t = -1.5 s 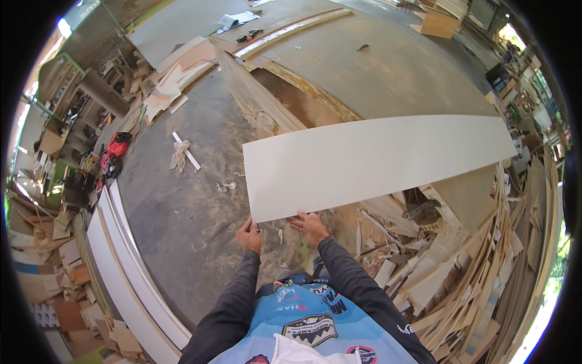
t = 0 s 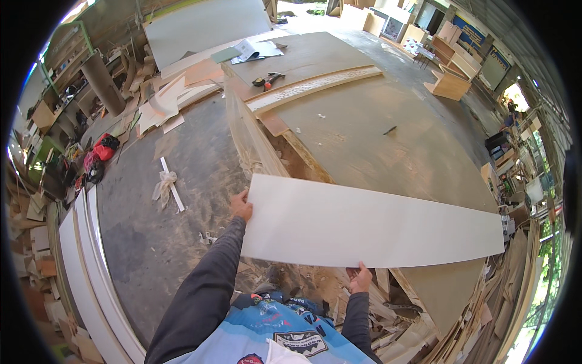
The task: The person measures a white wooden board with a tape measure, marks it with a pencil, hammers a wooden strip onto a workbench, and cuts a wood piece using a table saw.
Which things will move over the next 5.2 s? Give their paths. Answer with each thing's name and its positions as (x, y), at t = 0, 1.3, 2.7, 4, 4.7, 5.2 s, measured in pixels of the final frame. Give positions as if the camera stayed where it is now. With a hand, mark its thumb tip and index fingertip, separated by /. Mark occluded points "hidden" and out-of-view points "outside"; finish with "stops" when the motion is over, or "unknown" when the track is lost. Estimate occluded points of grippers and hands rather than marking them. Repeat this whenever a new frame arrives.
long white wooden board: (387, 227) (367, 202) (369, 190) (359, 207) (362, 198) (358, 200)
small blue sanding block: (280, 45) (280, 45) (288, 64) (254, 189) (258, 170) (266, 163)
left hand: (250, 203)/(248, 191) (201, 134)/(204, 139) (291, 56)/(292, 61) (261, 190)/(261, 188) (262, 172)/(262, 167) (269, 162)/(267, 155)
right hand: (362, 261)/(358, 259) (265, 169)/(284, 159) (211, 176)/(211, 179) (306, 203)/(328, 211) (298, 173)/(318, 165) (306, 168)/(326, 159)

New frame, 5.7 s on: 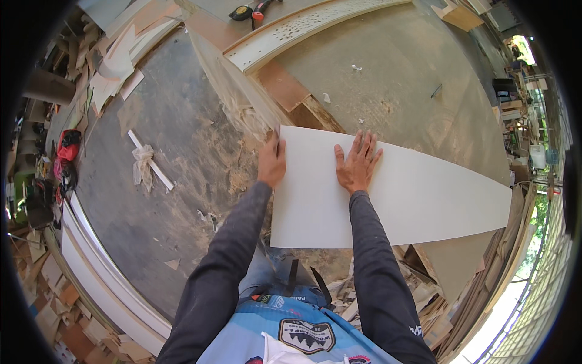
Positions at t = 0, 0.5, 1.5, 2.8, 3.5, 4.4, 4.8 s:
long white wooden board: (402, 196) (398, 190) (398, 195) hidden (388, 196) (392, 193) (393, 192)
small blue sanding block: (277, 140) (282, 129) (279, 216) (273, 179) (275, 213) (277, 145) (270, 178)
left hand: (283, 146)/(277, 135) (291, 138)/(273, 118) (292, 218)/(269, 196) (283, 185)/(276, 168) (281, 206)/(272, 183) (283, 151)/(279, 141) (278, 170)/(277, 158)

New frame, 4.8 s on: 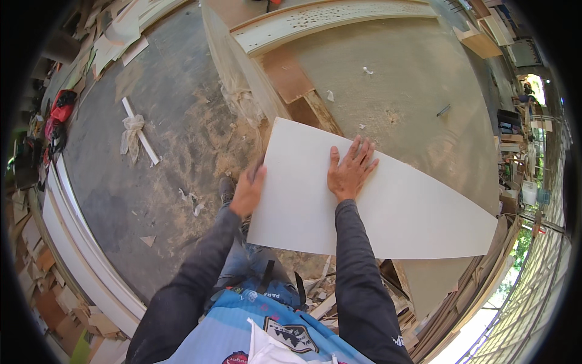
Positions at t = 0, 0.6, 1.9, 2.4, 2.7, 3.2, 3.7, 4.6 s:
long white wooden board: (382, 205) hidden (387, 212) (405, 217) stops
small blue sanding block: (256, 169) (274, 128) (255, 210) hidden hidden hidden hidden outside
left hand: (265, 163)/(266, 149) (277, 137)/(267, 112) (267, 215)/(249, 187) (165, 216)/(152, 205) (152, 222)/(148, 214) (158, 218)/(158, 218) (138, 154)/(130, 149) outside

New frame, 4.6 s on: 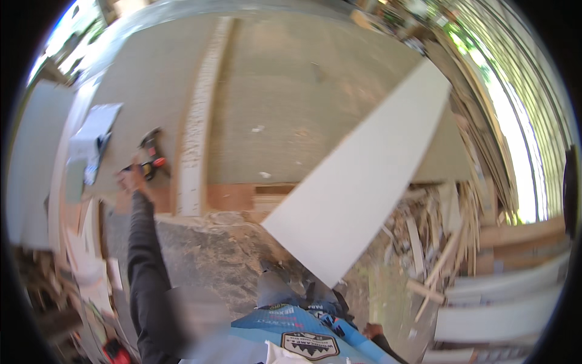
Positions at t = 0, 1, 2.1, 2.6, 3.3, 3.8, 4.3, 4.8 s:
long white wooden board: (377, 168) (396, 159) (390, 154) (382, 156) (380, 157) (392, 152) (402, 138) (410, 147)
left hand: (141, 160)/(122, 166) (283, 244)/(268, 234) (293, 254)/(284, 260) (304, 253)/(293, 260) (305, 251)/(292, 259) (295, 258)/(285, 263) (282, 285)/(287, 289) (277, 303)/(270, 303)
right hand: (362, 332)/(362, 331) (374, 242)/(373, 242) (268, 190)/(270, 168) (251, 141)/(254, 123) (233, 228)/(223, 221) (382, 152)/(380, 149) (425, 148)/(416, 149) (427, 149)/(417, 146)

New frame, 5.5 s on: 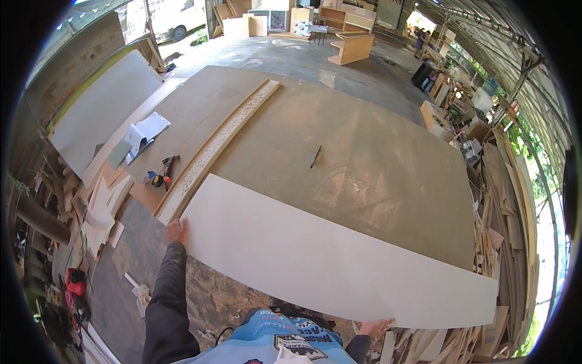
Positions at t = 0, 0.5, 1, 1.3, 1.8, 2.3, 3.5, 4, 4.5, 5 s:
long white wooden board: (336, 268) (333, 263) (335, 255) (337, 250) (335, 244) (339, 238) (349, 241) stops
left hand: (185, 220)/(178, 224) (188, 219)/(179, 212) (194, 218)/(187, 209) (194, 214)/(190, 206) (197, 208)/(194, 199) (199, 204)/(196, 194) (235, 246)/(231, 225) (221, 259)/(216, 246) (221, 266)/(216, 256) (226, 236)/(227, 211)
right hand: (382, 311)/(392, 314) (371, 303)/(378, 307) (373, 294)/(359, 299) (375, 286)/(361, 293) (374, 280)/(362, 286) (372, 274)/(362, 283) (446, 302)/(442, 301) (450, 303)/(446, 300) (435, 307)/(435, 305) (408, 283)/(421, 280)

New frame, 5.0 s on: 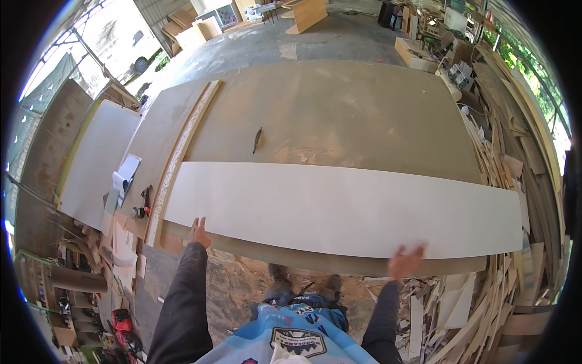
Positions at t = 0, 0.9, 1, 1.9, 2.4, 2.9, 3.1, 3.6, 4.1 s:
long white wooden board: (341, 210) (322, 213) (322, 213) (323, 208) (321, 206) (322, 207) (322, 206) (325, 206) hidden
left hand: (207, 240)/(202, 218) (208, 240)/(219, 202) (207, 239)/(217, 201) (205, 231)/(217, 195) (203, 227)/(217, 192) stops
right hand: (406, 250)/(422, 244) (358, 262)/(344, 221) (358, 260)/(343, 219) (356, 254)/(341, 212) (357, 251)/(341, 209) unknown

